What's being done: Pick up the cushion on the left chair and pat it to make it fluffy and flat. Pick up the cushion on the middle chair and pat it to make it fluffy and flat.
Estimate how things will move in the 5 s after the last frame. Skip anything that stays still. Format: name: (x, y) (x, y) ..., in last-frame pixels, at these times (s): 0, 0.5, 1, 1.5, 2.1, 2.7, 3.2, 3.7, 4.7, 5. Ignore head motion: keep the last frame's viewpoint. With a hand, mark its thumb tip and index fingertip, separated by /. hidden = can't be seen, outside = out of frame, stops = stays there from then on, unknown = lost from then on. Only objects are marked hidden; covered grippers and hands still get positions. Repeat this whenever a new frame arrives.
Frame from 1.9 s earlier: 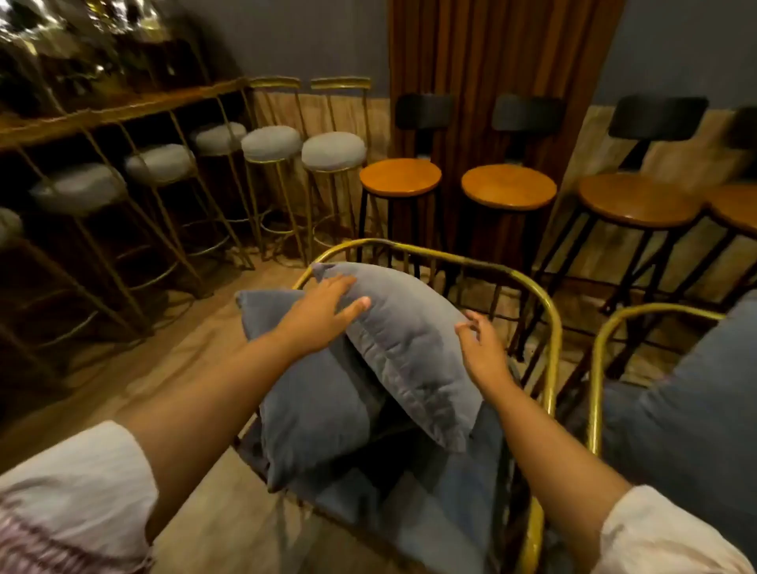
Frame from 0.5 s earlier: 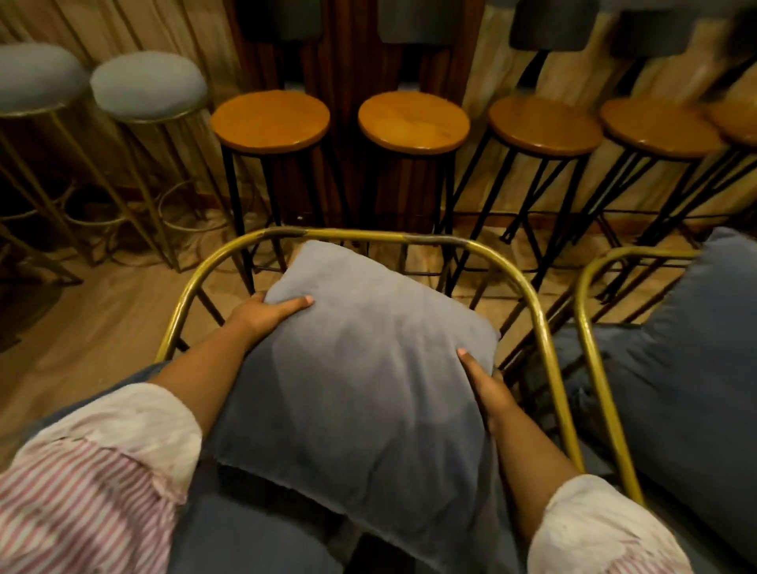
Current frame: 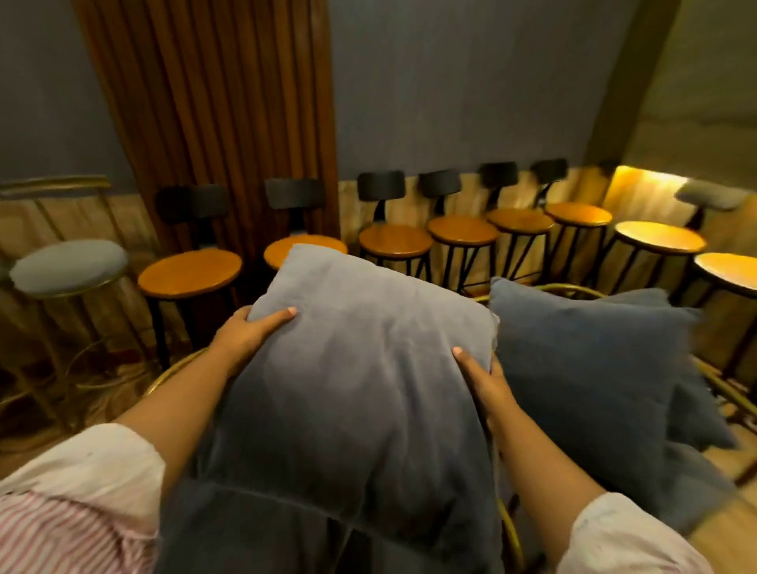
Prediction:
grey velvet cushion: (355, 396) (533, 365) (540, 357) (536, 353) (553, 339) (498, 360) stops
grey velvet cushion: (242, 533) (242, 533) (242, 533) (242, 533) (242, 533) (242, 533) (242, 533) (236, 533) (304, 528) (309, 548)
left hand: (296, 304)/(264, 304) (498, 305)/(451, 272) (517, 312)/(479, 289) (508, 314)/(465, 302) (502, 315)/(489, 307) (264, 447)/(244, 431) (137, 552)/(81, 554) (167, 558)/outside (223, 499)/(184, 505) (228, 521)/(193, 523)
right hand: (456, 344)/(484, 345) (662, 332)/(715, 325) (635, 317)/(685, 311) (619, 320)/(670, 314) (560, 319)/(571, 298) (342, 422)/(350, 390) (276, 443)/(291, 427) (266, 437)/(288, 430) (364, 463)/(388, 454) (369, 490)/(397, 481)

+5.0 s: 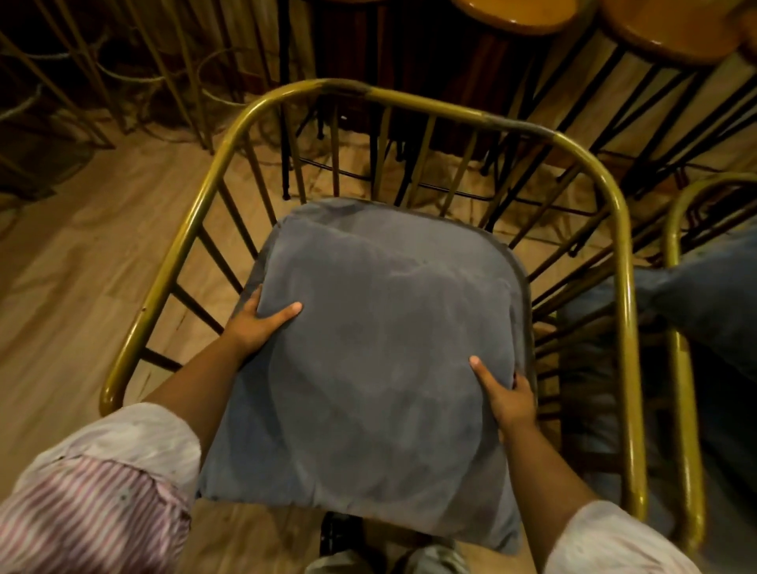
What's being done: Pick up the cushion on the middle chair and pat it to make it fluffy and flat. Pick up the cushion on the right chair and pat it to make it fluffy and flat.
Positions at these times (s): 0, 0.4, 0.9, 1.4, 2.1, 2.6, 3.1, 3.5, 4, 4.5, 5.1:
grey velvet cushion: (724, 302) (724, 302) (724, 302) outside outside (698, 166) (491, 66) (446, 120) (434, 169) (434, 125) (434, 125)
grey velvet cushion: (378, 373) (372, 379) (398, 326) stops
left hand: (303, 302)/(270, 281) (303, 313)/(271, 286) (474, 299)/(443, 268) outside outside outside (448, 6)/outside (384, 79)/(340, 56) (364, 139)/(325, 130) (458, 215)/(423, 191) outside
right hand: (471, 357)/(504, 362) (471, 365)/(515, 370) (613, 334)/(648, 329) outside outside outside (654, 60)/(703, 25) (543, 126)/(581, 117) (517, 145)/(531, 168) (583, 216)/(566, 236) outside

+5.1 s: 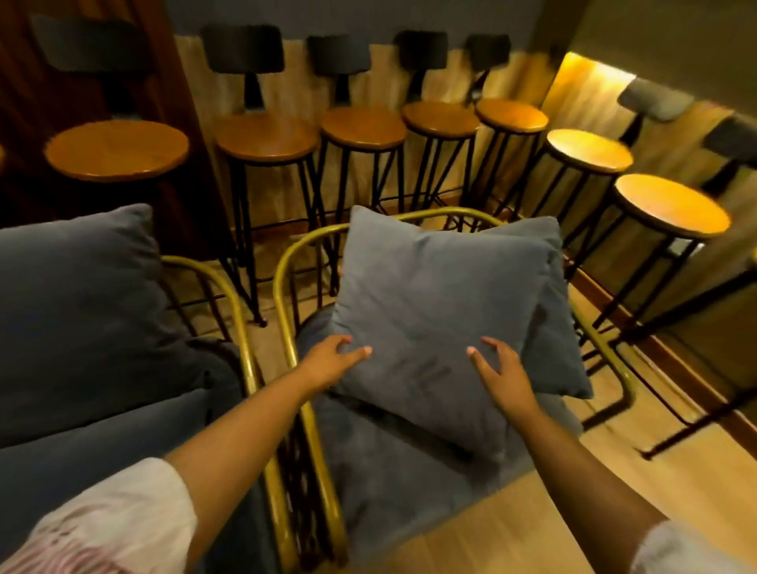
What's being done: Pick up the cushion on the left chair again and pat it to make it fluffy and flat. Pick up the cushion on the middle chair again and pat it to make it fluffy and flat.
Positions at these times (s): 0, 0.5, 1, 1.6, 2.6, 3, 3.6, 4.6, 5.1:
grey velvet cushion: (438, 331) (429, 334) (430, 330) (440, 268) outside (15, 557) (14, 537) stops
grey velvet cushion: (554, 325) (554, 325) (554, 325) (554, 325) (554, 325) (554, 325) (554, 325) (489, 299) (488, 303)
left hand: (370, 349)/(353, 342) (371, 269)/(349, 271) (365, 278)/(348, 289) (354, 209)/(326, 234) outside outside (284, 391)/(276, 406) (428, 280)/(402, 289) (428, 277)/(402, 294)
right hand: (468, 356)/(479, 344) (477, 303)/(536, 284) (484, 319)/(526, 313) (551, 268)/(585, 254) (83, 431)/(159, 395) (98, 472)/(182, 410) (379, 452)/(378, 447) (524, 268)/(558, 257) (526, 280)/(550, 261)

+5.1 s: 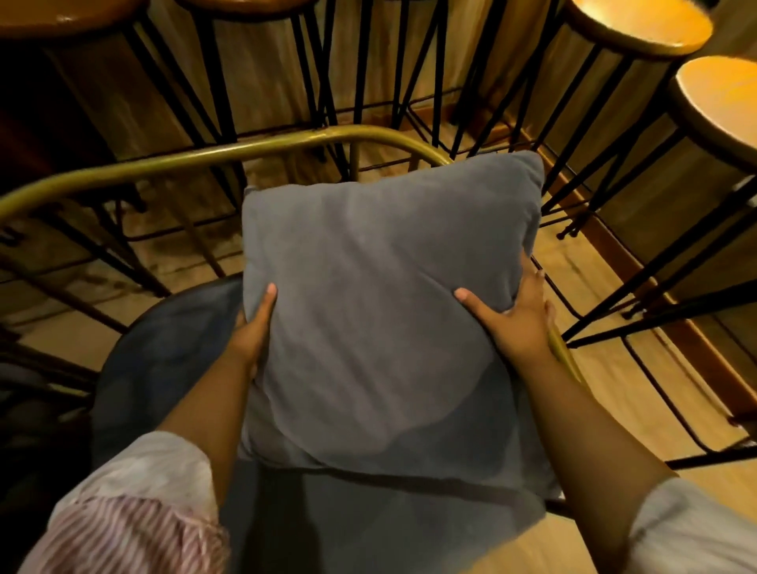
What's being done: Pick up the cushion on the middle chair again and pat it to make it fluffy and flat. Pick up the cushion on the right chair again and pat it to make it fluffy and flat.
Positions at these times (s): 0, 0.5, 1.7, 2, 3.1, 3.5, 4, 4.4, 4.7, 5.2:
grey velvet cushion: hidden hidden hidden hidden hidden hidden outside (126, 137) (171, 116) (244, 200)
grey velvet cushion: (390, 325) (336, 416) (347, 409) stops
left hand: (276, 275)/(259, 292) (172, 433)/(149, 447) unknown
right hand: (459, 288)/(519, 244) (410, 373)/(435, 322) outside outside outside unknown

